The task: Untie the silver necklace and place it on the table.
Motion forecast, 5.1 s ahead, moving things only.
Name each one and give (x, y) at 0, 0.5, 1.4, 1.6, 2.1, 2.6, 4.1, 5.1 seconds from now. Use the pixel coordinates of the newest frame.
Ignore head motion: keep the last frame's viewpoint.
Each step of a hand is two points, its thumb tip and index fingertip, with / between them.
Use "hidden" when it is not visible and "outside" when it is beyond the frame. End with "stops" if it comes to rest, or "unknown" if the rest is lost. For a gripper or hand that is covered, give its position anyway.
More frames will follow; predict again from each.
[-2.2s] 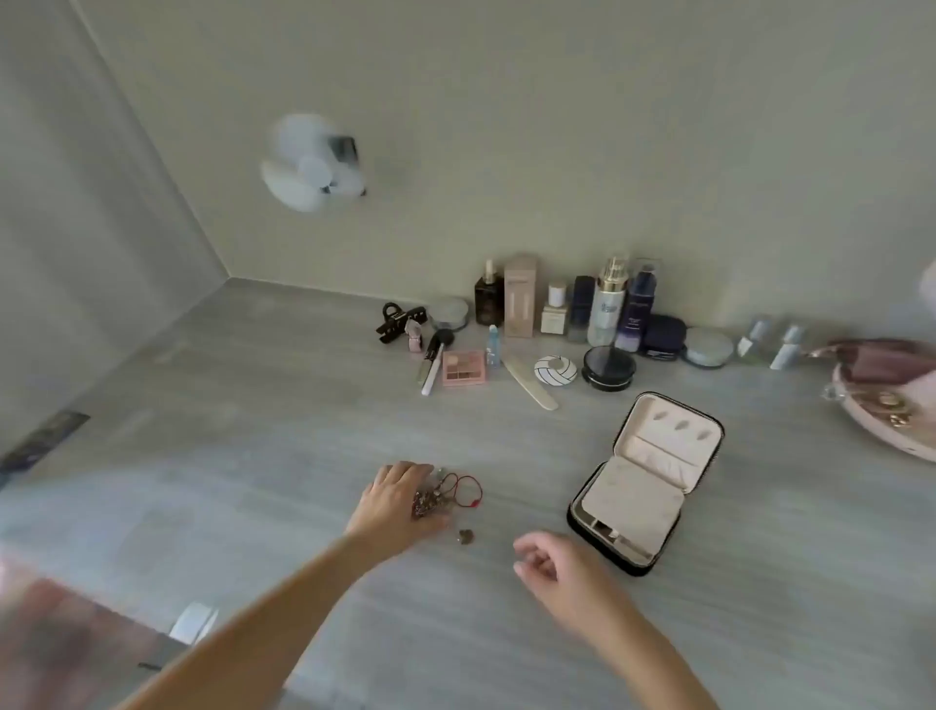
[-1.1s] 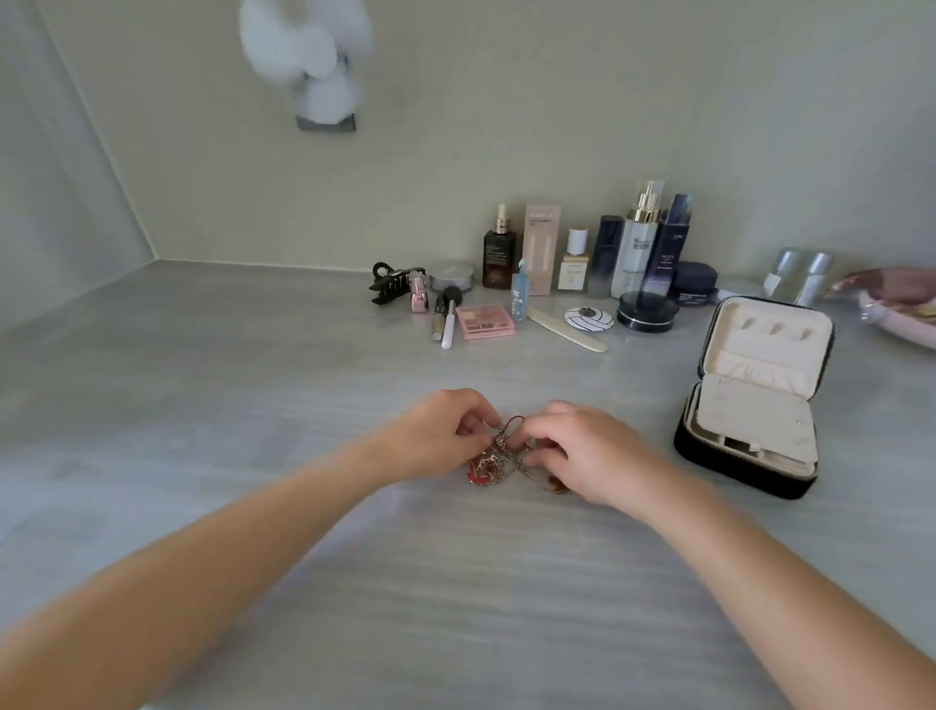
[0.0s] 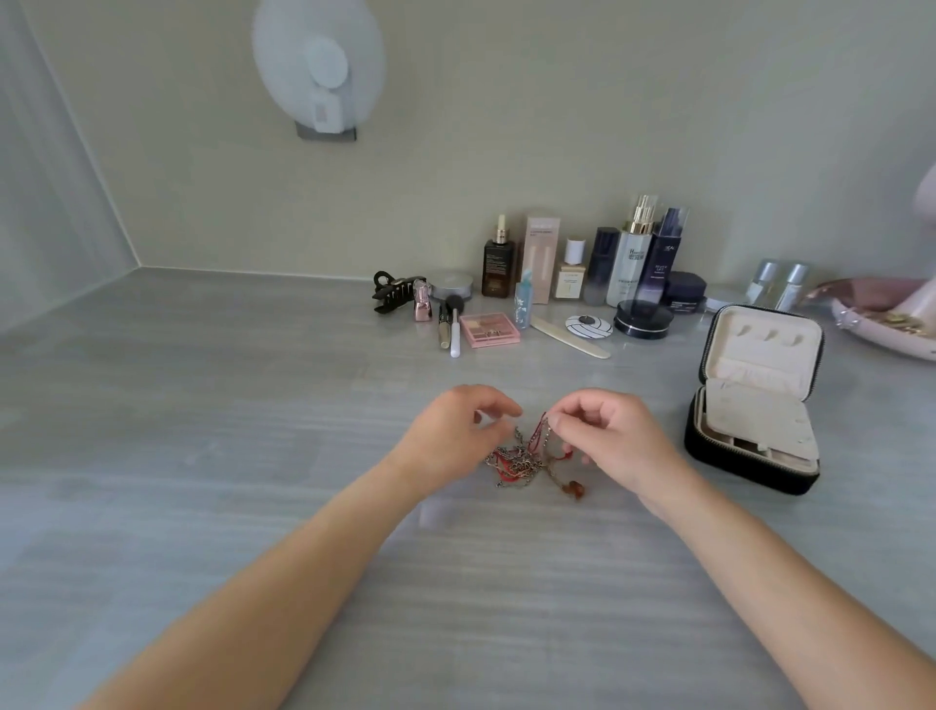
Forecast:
thin silver chain necklace: (528, 442) (527, 416) (560, 381) (567, 410) (552, 400) (564, 410) (545, 414) (568, 375)
left hand: (513, 419)/(522, 411) (537, 349)/(536, 366) (521, 349)/(533, 364) (519, 370)/(542, 360) (535, 388)/(550, 389) (554, 384)/(559, 394) (558, 382)/(553, 401) (468, 339)/(478, 350)
right hand: (548, 420)/(544, 426) (564, 391)/(561, 414) (599, 404)/(600, 424) (606, 426)/(601, 429) (559, 399)/(562, 410) (581, 421)/(561, 405) (542, 408)/(542, 404) (604, 372)/(600, 384)

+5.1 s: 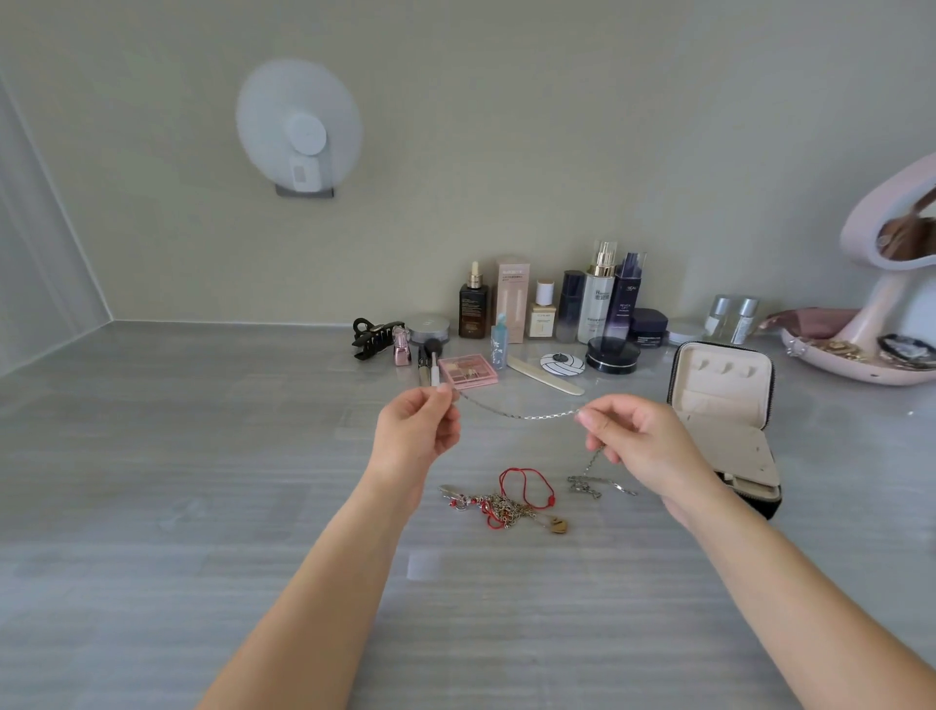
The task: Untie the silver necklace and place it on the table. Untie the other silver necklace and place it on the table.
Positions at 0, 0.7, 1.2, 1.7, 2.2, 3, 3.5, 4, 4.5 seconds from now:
thin silver chain necklace: (544, 417) (500, 390) (485, 368) (499, 360) (493, 412) (492, 435) (504, 443) stops
left hand: (448, 386)/(458, 397) (478, 400)/(493, 414) (493, 416)/(498, 429) (462, 401)/(467, 412) (435, 424)/(436, 436) (410, 425)/(411, 418) (495, 469)/(498, 465) (492, 491)/(503, 483) (478, 464)/(491, 466)
right hand: (578, 413)/(575, 425) (484, 265)/(488, 280) (459, 264)/(462, 278) (528, 275)/(532, 279) (569, 370)/(575, 363) (560, 421)/(561, 423) (516, 492)/(519, 494) (504, 499)/(507, 501) (541, 451)/(540, 457)

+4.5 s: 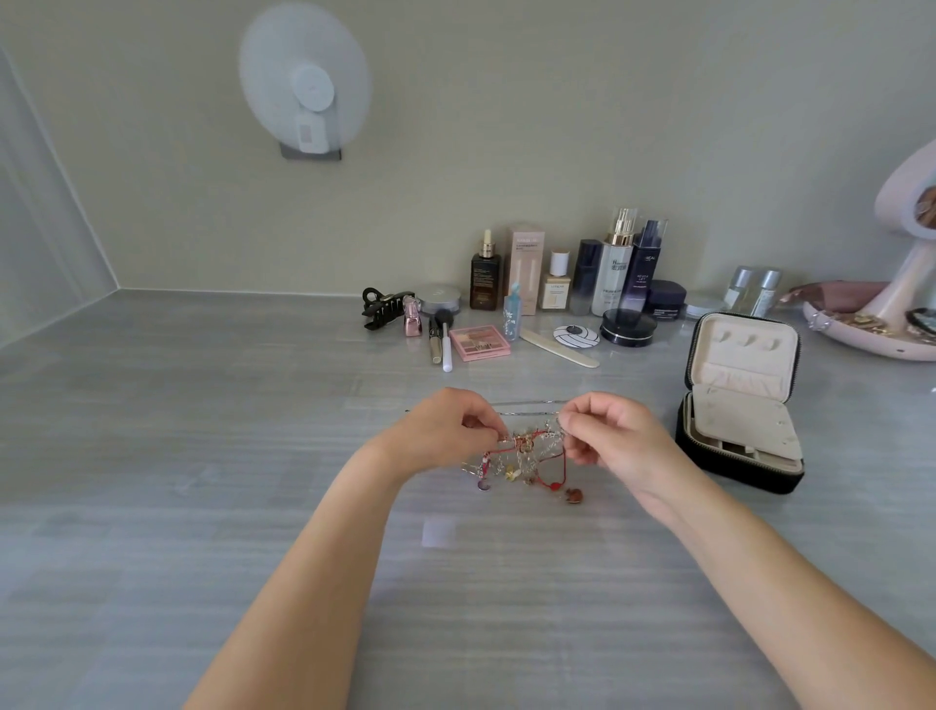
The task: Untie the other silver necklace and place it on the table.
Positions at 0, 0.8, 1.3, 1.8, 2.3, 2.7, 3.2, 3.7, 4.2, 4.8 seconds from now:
tangled jewelry with red string and gold pendant: (521, 455) (545, 425) (546, 466) (524, 460) (556, 460) (552, 464) (522, 483) (542, 476) stops
silver chain necklace with pink pendant: (512, 447) (482, 448) (488, 468) (488, 468) (498, 466) (474, 444) (466, 451) (507, 450) (567, 395) (561, 346)
left hand: (492, 433)/(506, 436) (495, 423)/(495, 420) (465, 343)/(519, 391) (474, 338)/(528, 387) (479, 472)/(474, 460) (473, 418)/(471, 424) (472, 409)/(476, 424) (499, 404)/(500, 419) (547, 411)/(554, 420) (530, 404)/(529, 416)
right hand: (558, 421)/(557, 427) (588, 394)/(584, 400) (550, 437)/(555, 436) (522, 432)/(518, 432) (581, 397)/(567, 394) (557, 420)/(549, 416) (530, 473)/(529, 483) (493, 474)/(490, 432) (574, 364)/(572, 370) (595, 256)/(596, 268)

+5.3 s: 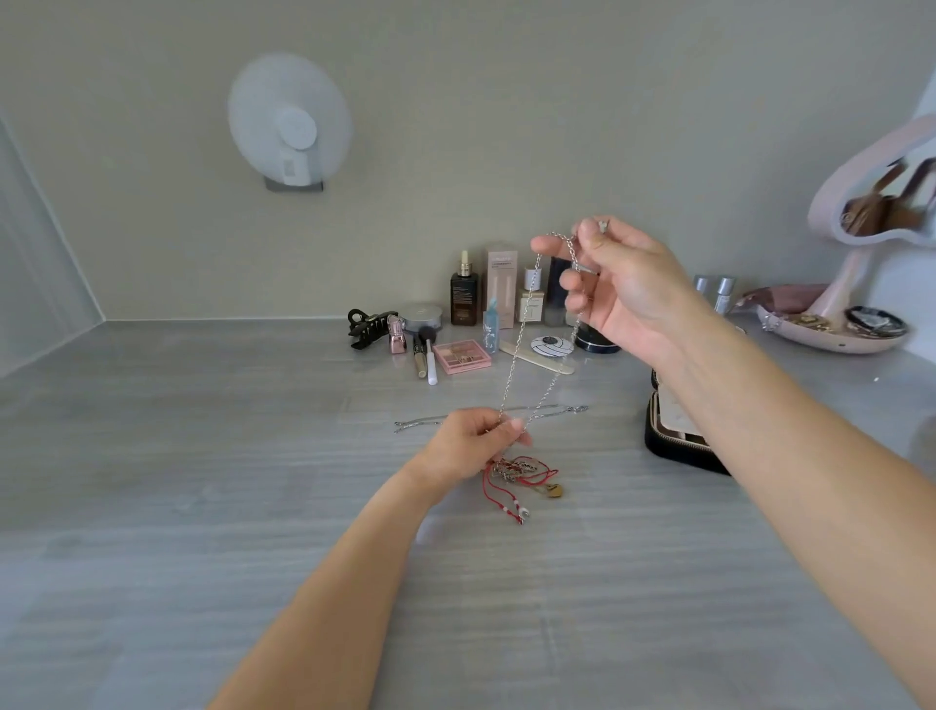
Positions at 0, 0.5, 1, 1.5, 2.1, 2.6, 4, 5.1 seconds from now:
tangled jewelry with red string and gold pendant: (518, 476) (471, 461) (475, 466) (472, 468) (481, 469) (473, 467) stops
silver chain necklace with pink pendant: (541, 337) (550, 429) (526, 444) (520, 425) (544, 392) (543, 444) (522, 429) (545, 454)
left hand: (523, 419)/(531, 441) (479, 382)/(488, 413) (507, 411)/(516, 433) (497, 424)/(504, 435) (479, 461)/(486, 457) (462, 452)/(478, 452) (483, 392)/(482, 422) (482, 403)/(473, 418)
right hand: (574, 223)/(579, 236) (586, 412)/(585, 416) (550, 438)/(545, 403) (519, 405)/(521, 418) (566, 362)/(562, 376) (535, 431)/(534, 431) (511, 411)/(515, 427) (583, 451)/(590, 448)

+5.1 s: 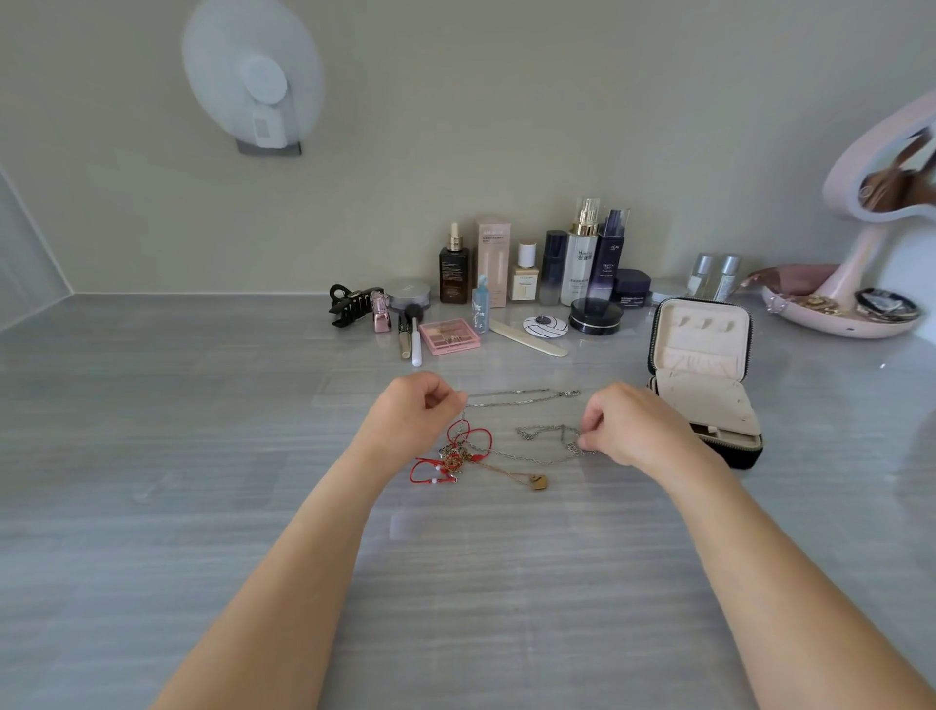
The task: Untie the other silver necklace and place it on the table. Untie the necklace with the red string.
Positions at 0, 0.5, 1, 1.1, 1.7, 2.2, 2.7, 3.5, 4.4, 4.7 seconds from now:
silver chain necklace with pink pendant: (531, 444) (523, 402) (482, 387) (484, 385) (488, 347) (457, 308) (439, 291) (463, 407) (464, 418) (479, 417)
left hand: (465, 388)/(455, 404) (507, 385)/(528, 378) (478, 354)/(502, 367) (483, 358)/(504, 369) (483, 366)/(481, 374) (378, 295)/(370, 348) (318, 300)/(328, 311) (365, 404)/(354, 422) (366, 413)/(370, 410) (472, 456)/(457, 443)
right hand: (573, 440)/(580, 436) (524, 370)/(527, 366) (489, 336)/(492, 333) (500, 345)/(490, 337) (519, 288)/(502, 291) (562, 265)/(547, 264) (572, 258)/(555, 255) (577, 388)/(563, 395) (574, 397)/(571, 391) (490, 443)/(498, 442)

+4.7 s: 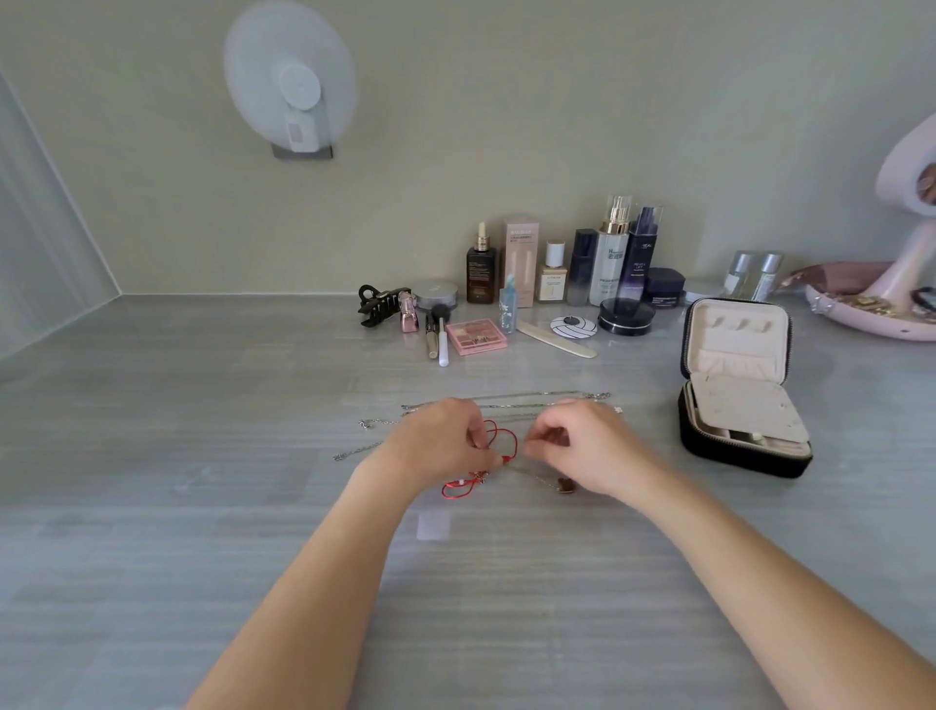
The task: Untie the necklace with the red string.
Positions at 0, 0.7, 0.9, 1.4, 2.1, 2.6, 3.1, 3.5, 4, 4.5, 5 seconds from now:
tangled jewelry with red string and gold pendant: (481, 463) (469, 439) (466, 430) (458, 416) (478, 415) (488, 411) (482, 411) (493, 422) (479, 417) (490, 424) (498, 431)
left hand: (499, 458)/(484, 444) (454, 404)/(469, 402) (450, 401)/(467, 392) (454, 381)/(471, 368) (483, 374)/(494, 361) (494, 379)/(503, 375) (481, 372)/(496, 374) (498, 388)/(510, 389) (492, 382)/(498, 375) (504, 382)/(510, 376) (514, 409)/(520, 394)
right hand: (518, 445)/(525, 444) (544, 438)/(552, 451) (553, 420)/(553, 430) (547, 437)/(547, 427) (499, 407)/(493, 416) (531, 362)/(521, 368) (542, 353)/(535, 370) (555, 345)/(552, 365) (559, 358)/(560, 386) (519, 406)/(529, 415) (538, 388)/(538, 393)

